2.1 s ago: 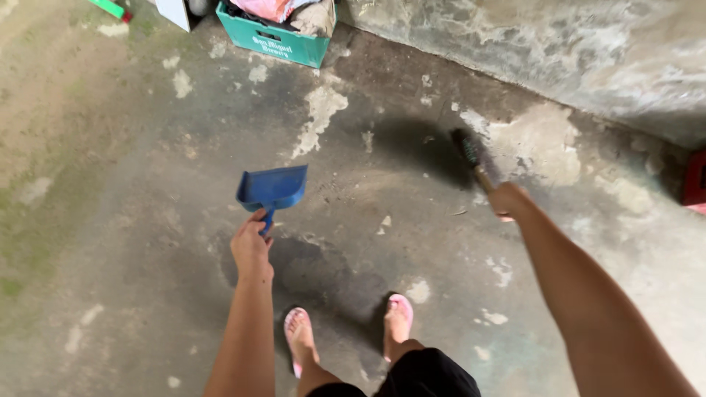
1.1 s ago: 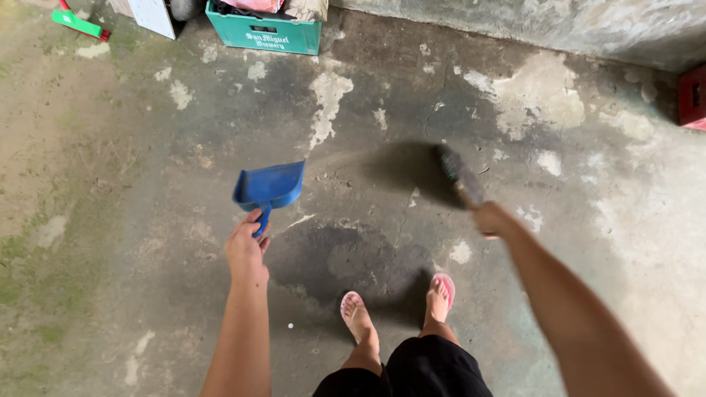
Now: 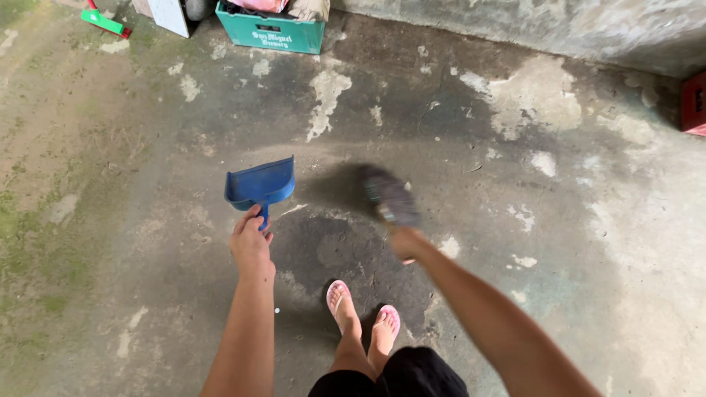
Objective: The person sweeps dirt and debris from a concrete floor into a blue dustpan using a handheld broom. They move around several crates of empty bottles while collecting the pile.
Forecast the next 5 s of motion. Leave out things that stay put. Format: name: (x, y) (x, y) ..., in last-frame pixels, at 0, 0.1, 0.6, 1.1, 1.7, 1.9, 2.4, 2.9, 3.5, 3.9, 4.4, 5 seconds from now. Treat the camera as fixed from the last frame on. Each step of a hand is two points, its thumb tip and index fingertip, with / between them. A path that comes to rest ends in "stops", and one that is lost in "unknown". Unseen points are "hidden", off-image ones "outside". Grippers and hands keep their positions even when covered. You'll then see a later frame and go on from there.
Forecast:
blue dustpan: (260, 186) (265, 187) (226, 195) (155, 227) (117, 224) (114, 230) (121, 217) (117, 192) (149, 135) (151, 114) (132, 50) (188, 14)
black-bristled broom with wooden handle: (386, 210) (352, 211) (392, 155) (305, 176) (282, 148) (330, 170) (162, 194) (342, 132) (192, 139) (305, 83) (249, 97) (358, 4)
left hand: (260, 221)/(260, 207) (265, 223)/(264, 210) (225, 230)/(225, 217) (150, 259)/(153, 247) (111, 256)/(117, 243) (108, 263)/(113, 250) (114, 245)/(120, 234) (113, 220)/(117, 210) (146, 162)/(149, 154) (146, 136)/(150, 128) (136, 81)/(137, 72) (189, 44)/(190, 38)
right hand: (401, 235)/(404, 238) (385, 239)/(386, 245) (437, 195)/(434, 195) (310, 214)/(315, 216) (329, 195)/(333, 197) (329, 206)/(335, 209) (233, 224)/(236, 223) (350, 172)/(356, 176) (257, 168)/(258, 164) (339, 125)/(343, 128) (293, 118)/(296, 123) (387, 40)/(392, 44)

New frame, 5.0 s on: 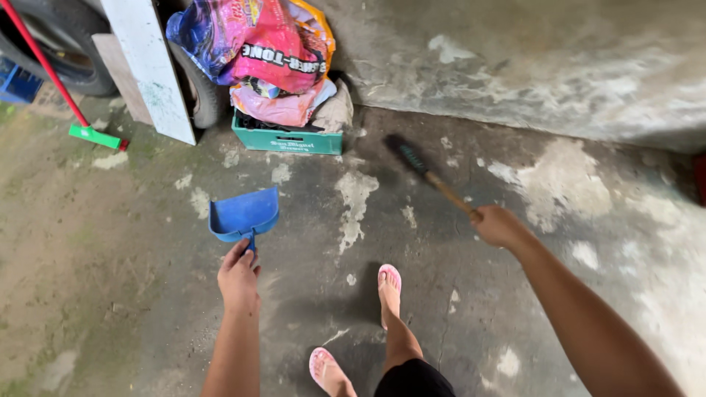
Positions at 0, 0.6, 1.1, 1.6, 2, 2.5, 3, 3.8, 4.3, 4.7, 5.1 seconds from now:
blue dustpan: (245, 216) (274, 190) (271, 195) (259, 203) (271, 195) (273, 187) (255, 184) (117, 268) (89, 305) (59, 330) (49, 369)
black-bristled broom with wooden handle: (428, 174) (384, 161) (384, 103) (389, 116) (377, 143) (417, 114) (392, 139) (258, 190) (250, 221) (195, 197) (198, 244)
left hand: (250, 254)/(247, 241) (283, 220)/(279, 213) (283, 224)/(277, 217) (277, 229)/(270, 223) (287, 222)/(281, 216) (285, 216)/(278, 210) (268, 214)/(262, 206) (144, 299)/(137, 289) (122, 332)/(114, 322) (95, 355)/(88, 346) (87, 389)/(77, 381)
right hand: (470, 220)/(472, 218) (430, 186)/(430, 188) (416, 130)/(419, 132) (444, 133)/(445, 135) (428, 167)/(427, 166) (435, 148)/(442, 155) (467, 156)/(467, 162) (327, 209)/(329, 211) (270, 246)/(276, 244) (272, 200)/(271, 199) (227, 271)/(234, 271)

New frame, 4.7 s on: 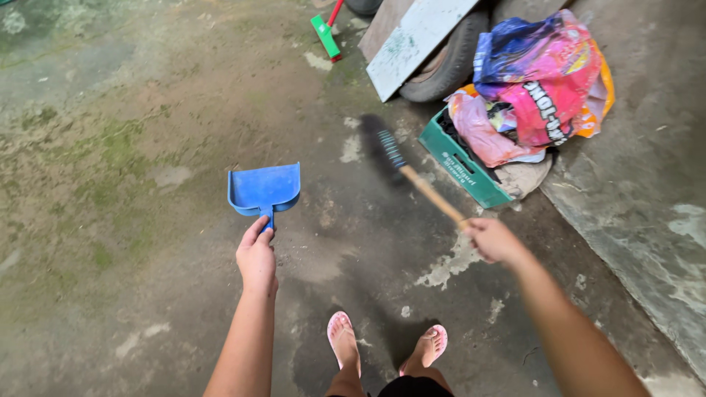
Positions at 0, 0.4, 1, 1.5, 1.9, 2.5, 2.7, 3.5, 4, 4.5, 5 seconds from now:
blue dustpan: (264, 191) (235, 211) (243, 238) (248, 308) (206, 336) outside outside outside outside outside outside
black-bristled broom with wooden handle: (405, 170) (364, 199) (417, 203) (367, 262) (437, 237) (269, 288) (268, 281) (208, 293) (310, 271) (164, 239) (159, 370)
left hand: (269, 232)/(267, 218) (244, 249)/(240, 234) (259, 274)/(251, 260) (268, 341)/(259, 326) (226, 371)/(218, 355) outside outside outside outside outside outside
right hand: (463, 230)/(457, 225) (365, 238)/(367, 242) (462, 257)/(458, 256) (430, 289)/(428, 292) (483, 283)/(481, 285) (304, 306)/(306, 310) (339, 313)/(340, 318) (257, 316)/(260, 322) (339, 299)/(342, 304) (225, 259)/(228, 264) (254, 323)/(249, 326)

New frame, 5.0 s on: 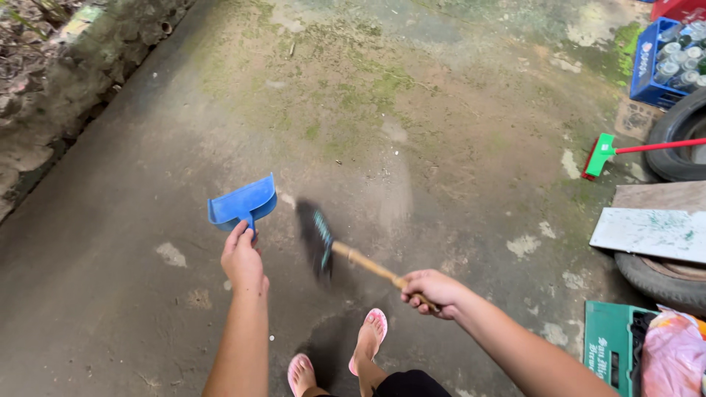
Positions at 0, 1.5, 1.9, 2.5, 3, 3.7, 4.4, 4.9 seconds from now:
blue dustpan: (243, 204) (46, 207) (38, 186) (63, 61) (84, 33) outside outside outside
black-bristled broom with wooden handle: (333, 245) (317, 154) (201, 122) (250, 87) (271, 18) (115, 9) outside outside
left hand: (249, 231)/(246, 221) (65, 240)/(64, 230) (55, 219)/(55, 210) (79, 97)/(77, 91) (93, 54)/(93, 52) outside outside outside
right hand: (408, 290)/(400, 286) (332, 189)/(332, 194) (251, 160)/(252, 158) (285, 99)/(289, 100) (299, 52)/(300, 53) (148, 30)/(148, 31) outside outside

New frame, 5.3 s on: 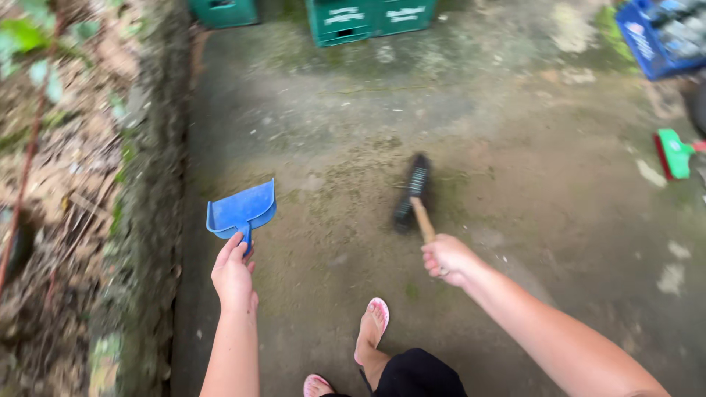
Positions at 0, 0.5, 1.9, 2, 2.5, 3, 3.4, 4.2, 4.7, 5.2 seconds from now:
blue dustpan: (242, 211) (324, 172) (389, 132) (396, 134) (422, 163) (454, 188) (482, 191) (522, 204) (590, 201) (533, 215)
black-bristled broom with wooden handle: (415, 200) (394, 206) (430, 183) (404, 181) (510, 255) (479, 208) (574, 282) (538, 293) (557, 247) (601, 254)
left hand: (242, 246)/(241, 234) (313, 208)/(313, 196) (368, 155)/(372, 148) (375, 156)/(379, 148) (401, 185)/(403, 176) (435, 211)/(435, 201) (463, 213)/(464, 204) (502, 224)/(506, 216) (560, 238)/(565, 228) (514, 228)/(516, 223)
right hand: (423, 246)/(426, 245) (427, 235)/(426, 237) (427, 253)/(425, 247) (416, 246)/(414, 243) (504, 307)/(503, 305) (479, 255)/(477, 257) (566, 345)/(562, 347) (561, 361)/(553, 347) (557, 304)/(539, 308) (597, 353)/(600, 336)

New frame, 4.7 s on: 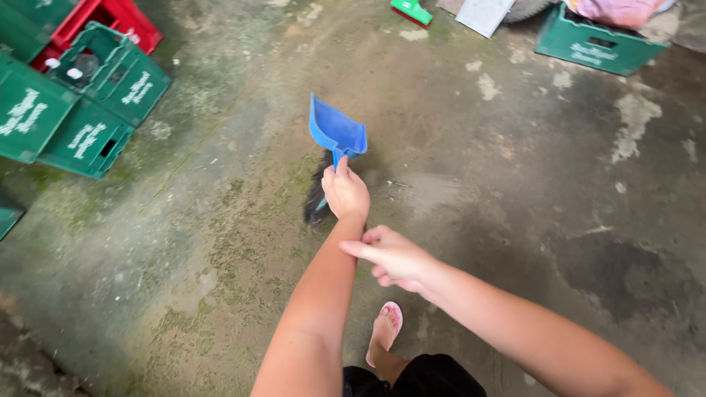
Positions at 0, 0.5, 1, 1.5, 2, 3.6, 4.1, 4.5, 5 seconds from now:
blue dustpan: (336, 130) (330, 167) (305, 167) (273, 150) (251, 143) (269, 137) (262, 145) (267, 163) (291, 169)
black-bristled broom with wooden handle: (322, 198) (373, 160) (457, 180) (379, 169) (404, 190) (387, 205) (390, 140) (447, 122) (407, 121)
left hand: (347, 172)/(345, 161) (326, 189)/(328, 182) (295, 190)/(299, 183) (259, 173)/(265, 167) (235, 171)/(241, 164) (252, 169)/(258, 168) (247, 177)/(255, 176) (257, 194)/(263, 194) (288, 204)/(293, 203)
right hand: (349, 242)/(363, 243) (430, 227)/(426, 211) (471, 228)/(474, 229) (408, 229)/(408, 225) (399, 232)/(400, 233) (385, 225)/(388, 229) (437, 185)/(433, 186) (449, 165)/(449, 168) (475, 157)/(471, 151)

